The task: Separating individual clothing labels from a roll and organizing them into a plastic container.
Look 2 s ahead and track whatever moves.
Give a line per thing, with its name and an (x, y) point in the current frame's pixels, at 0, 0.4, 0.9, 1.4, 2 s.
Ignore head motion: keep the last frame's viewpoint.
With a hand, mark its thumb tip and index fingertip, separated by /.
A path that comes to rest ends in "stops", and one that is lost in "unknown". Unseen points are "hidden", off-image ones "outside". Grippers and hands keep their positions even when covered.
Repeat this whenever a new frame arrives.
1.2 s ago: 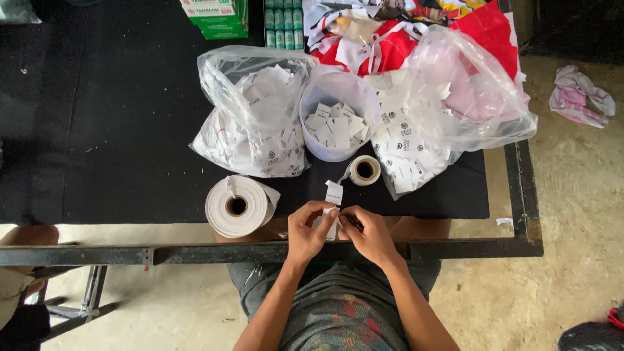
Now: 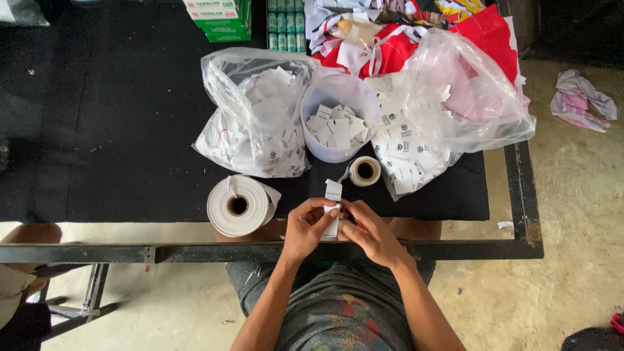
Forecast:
small dark thread snips: (349, 215) (355, 215) (353, 215) (350, 217) (362, 220)
right hand: (339, 223)/(330, 211) (347, 220)/(339, 207) (354, 219)/(341, 209) (354, 221)/(340, 213) (354, 225)/(343, 217)

